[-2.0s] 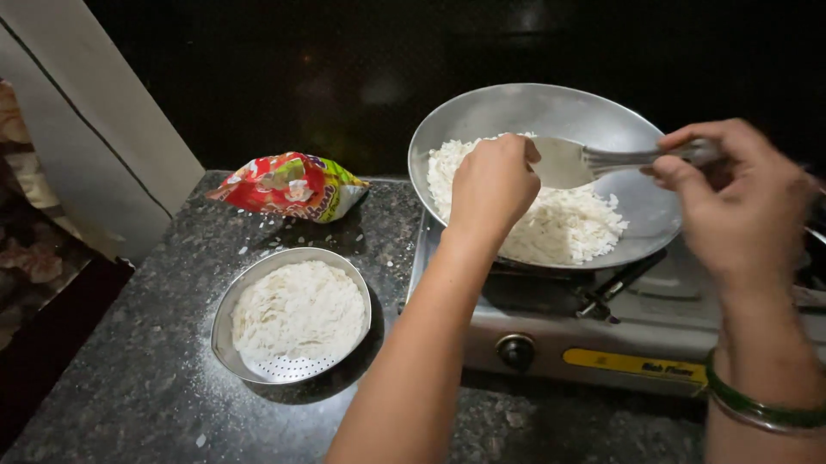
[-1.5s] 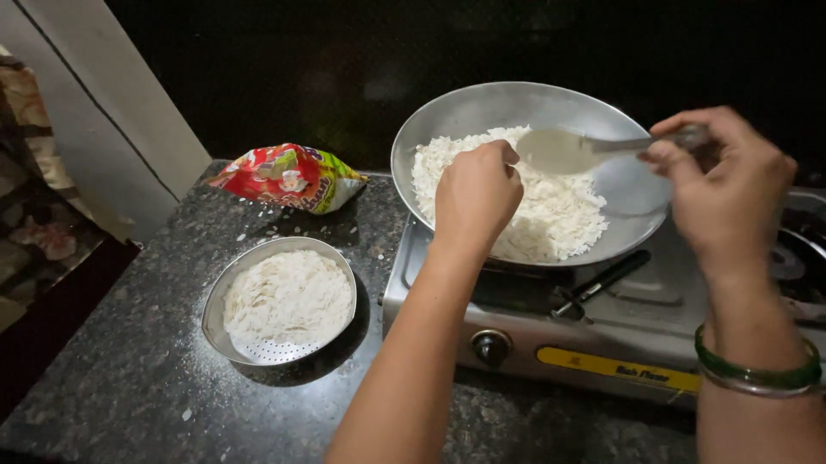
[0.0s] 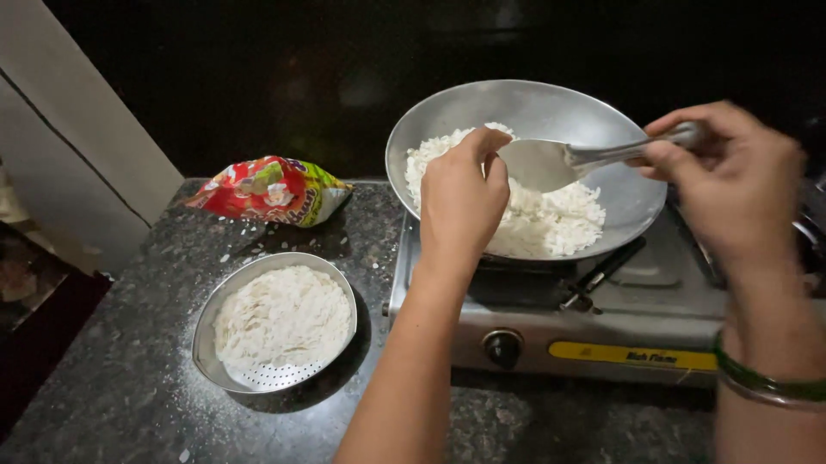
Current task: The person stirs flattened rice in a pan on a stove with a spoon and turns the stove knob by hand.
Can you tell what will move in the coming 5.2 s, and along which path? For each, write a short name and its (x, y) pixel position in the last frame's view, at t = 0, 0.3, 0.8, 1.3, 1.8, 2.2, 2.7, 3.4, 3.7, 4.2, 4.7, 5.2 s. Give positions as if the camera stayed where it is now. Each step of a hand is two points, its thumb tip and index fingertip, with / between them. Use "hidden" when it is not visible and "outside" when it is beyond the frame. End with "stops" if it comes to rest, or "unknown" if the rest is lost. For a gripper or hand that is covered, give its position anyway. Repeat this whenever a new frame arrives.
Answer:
steel serving spoon: (587, 159) (571, 180) (606, 153) (580, 181) (614, 152) (577, 171) (619, 127) (570, 189) (563, 156) (610, 202) (558, 177) (591, 172)
left hand: (492, 154)/(504, 137) (487, 157)/(499, 139) (479, 156)/(490, 136) (480, 150)/(490, 131) (480, 152)/(492, 133) (460, 141)/(466, 120) (460, 147)/(468, 128) (468, 154)/(476, 137) (465, 155)/(475, 137) (470, 158)/(480, 142) (467, 158)/(477, 140) (447, 159)/(453, 137)
right hand: (652, 138)/(655, 124) (628, 157)/(626, 145) (648, 145)/(652, 135) (642, 158)/(644, 146) (669, 144)/(673, 137) (659, 139)/(661, 128) (683, 116)/(690, 112) (600, 197)/(588, 182) (620, 159)/(592, 145) (658, 195)/(651, 188) (587, 169)/(587, 186) (647, 162)/(657, 145)

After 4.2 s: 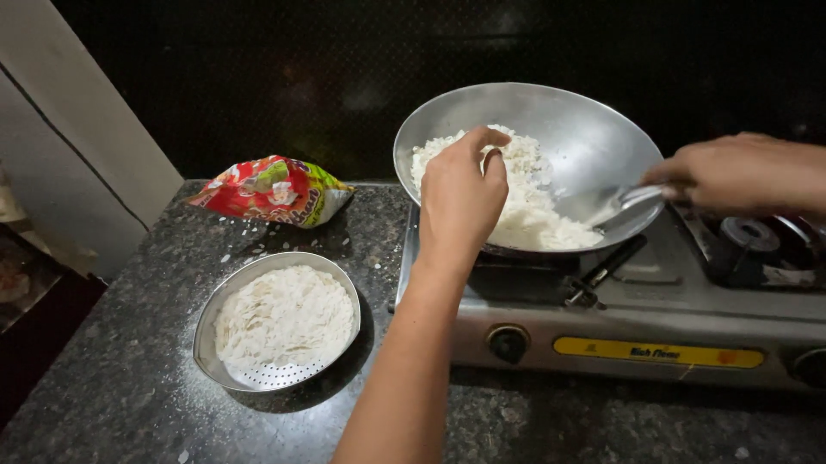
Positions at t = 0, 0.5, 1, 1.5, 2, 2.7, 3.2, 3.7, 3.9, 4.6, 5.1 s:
steel serving spoon: (617, 202) (567, 178) (598, 174) (564, 130) (610, 123) (564, 168) (627, 140) (603, 201) (544, 200) (568, 162) (601, 82)
left hand: (493, 153)/(501, 138) (491, 152)/(500, 136) (468, 154)/(474, 134) (472, 158)/(475, 137) (473, 155)/(477, 136) (475, 156)/(479, 137) (486, 156)/(492, 139) stops
right hand: (664, 196)/(656, 189) (596, 170)/(595, 187) (653, 165)/(662, 148) (608, 149)/(590, 127) (681, 125)/(652, 107) (594, 168)/(594, 181) (677, 135)/(677, 119) (657, 193)/(652, 184) (578, 197)/(582, 196) (623, 157)/(629, 161) (678, 76)/(670, 76)

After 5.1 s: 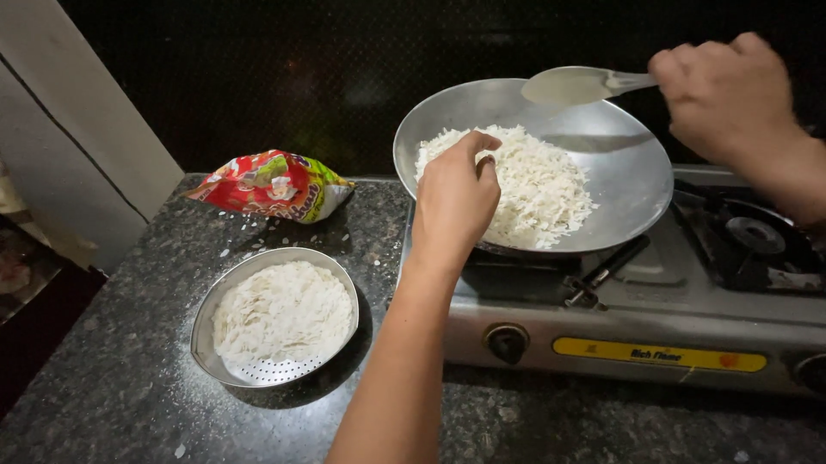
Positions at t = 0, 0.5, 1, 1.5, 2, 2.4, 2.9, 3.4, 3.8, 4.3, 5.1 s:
steel serving spoon: (605, 82) (600, 108) (538, 194) (576, 153) (647, 144) (546, 204) (581, 161) (638, 126) (514, 126) (580, 158) (588, 180)
left hand: (485, 161)/(493, 143) (485, 161)/(493, 141) (474, 161)/(486, 140) (476, 159)/(488, 141) (476, 162)/(489, 142) (479, 163)/(490, 143) (477, 162)/(489, 143) (474, 166)/(486, 143) (468, 166)/(479, 148) (470, 165)/(480, 150) (478, 168)/(490, 151)
right hand: (684, 78)/(676, 78) (667, 122)/(634, 91) (573, 188)/(576, 195) (602, 149)/(603, 166) (706, 141)/(685, 123) (572, 201)/(570, 197) (626, 156)/(627, 164) (701, 121)/(691, 105) (564, 122)/(534, 114) (632, 137)/(597, 143) (605, 187)/(600, 165)

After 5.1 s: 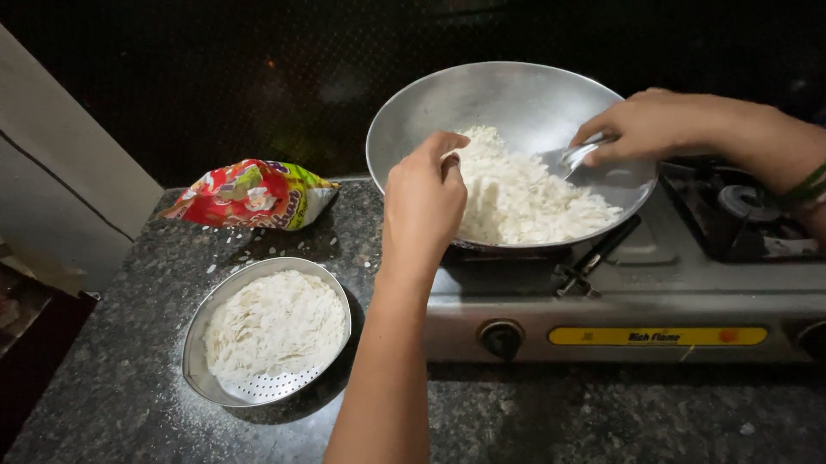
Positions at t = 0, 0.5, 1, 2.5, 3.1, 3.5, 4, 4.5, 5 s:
steel serving spoon: (572, 157) (560, 144) (626, 94) (561, 134) (599, 130) (600, 145) (583, 153) (581, 158) (576, 166)
left hand: (449, 158)/(461, 139) (448, 157)/(460, 138) (453, 150)/(465, 132) (475, 164)/(477, 155) (484, 201)/(489, 185) (485, 149)/(485, 144) (485, 146)/(502, 137) (488, 149)/(499, 134) (500, 146)/(499, 141)
right hand: (589, 163)/(583, 140) (584, 137)/(595, 157) (665, 88)/(652, 65) (602, 132)/(604, 117) (646, 130)/(645, 120) (647, 141)/(647, 130) (623, 141)/(631, 125) (610, 156)/(611, 145) (602, 171)/(599, 159)

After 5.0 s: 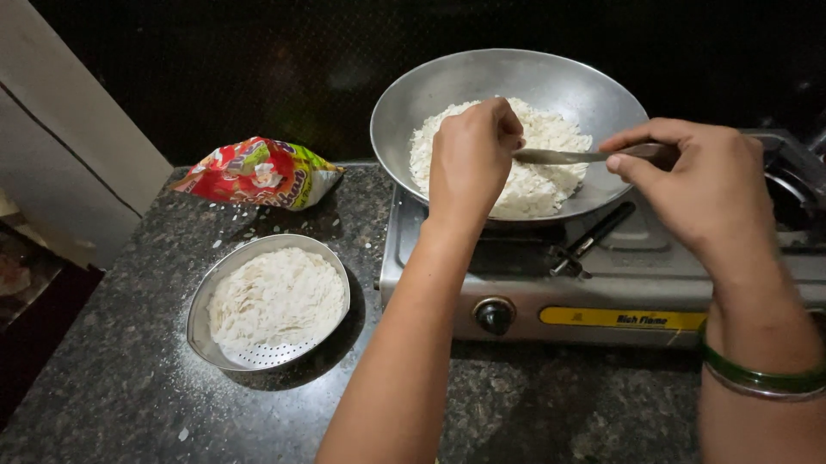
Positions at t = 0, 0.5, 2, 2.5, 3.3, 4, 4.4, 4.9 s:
steel serving spoon: (589, 157) (586, 149) (606, 142) (575, 163) (562, 148) (602, 144) (566, 158) (614, 101)
left hand: (515, 134)/(514, 129) (510, 137)/(507, 127) (489, 127)/(493, 113) (483, 124)/(489, 108) (484, 126)/(488, 113) stops
right hand: (614, 163)/(612, 150) (613, 157)/(628, 143) (651, 141)/(656, 139) (606, 168)/(609, 160) (611, 152)/(614, 143) (647, 146)/(650, 138) (612, 161)/(611, 152) (653, 99)/(651, 94)

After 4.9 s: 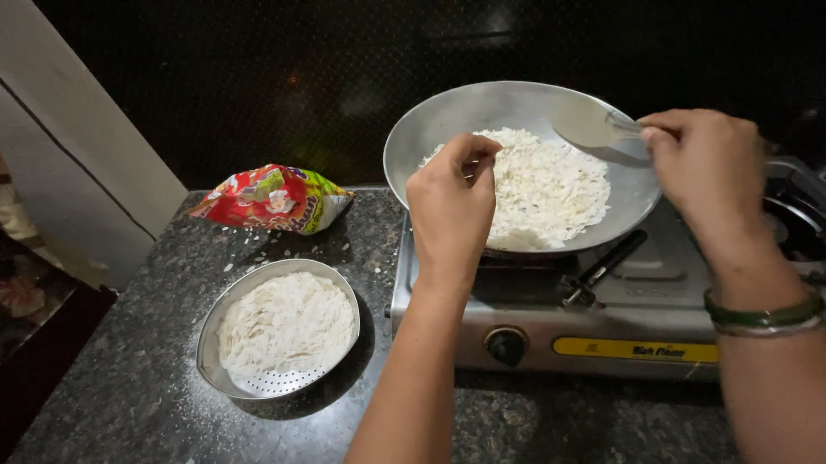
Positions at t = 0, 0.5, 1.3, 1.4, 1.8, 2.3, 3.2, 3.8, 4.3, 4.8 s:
steel serving spoon: (614, 126) (557, 164) (582, 161) (574, 165) (579, 172) (609, 153) (576, 200) (563, 172) (592, 144) (626, 194)
right hand: (653, 124)/(651, 119) (593, 165)/(581, 151) (618, 164)/(613, 155) (609, 170)/(604, 163) (626, 175)/(627, 168) (658, 152)/(659, 153) (605, 190)/(611, 185) (585, 174)/(600, 193) (636, 152)/(651, 140) (695, 179)/(678, 167)

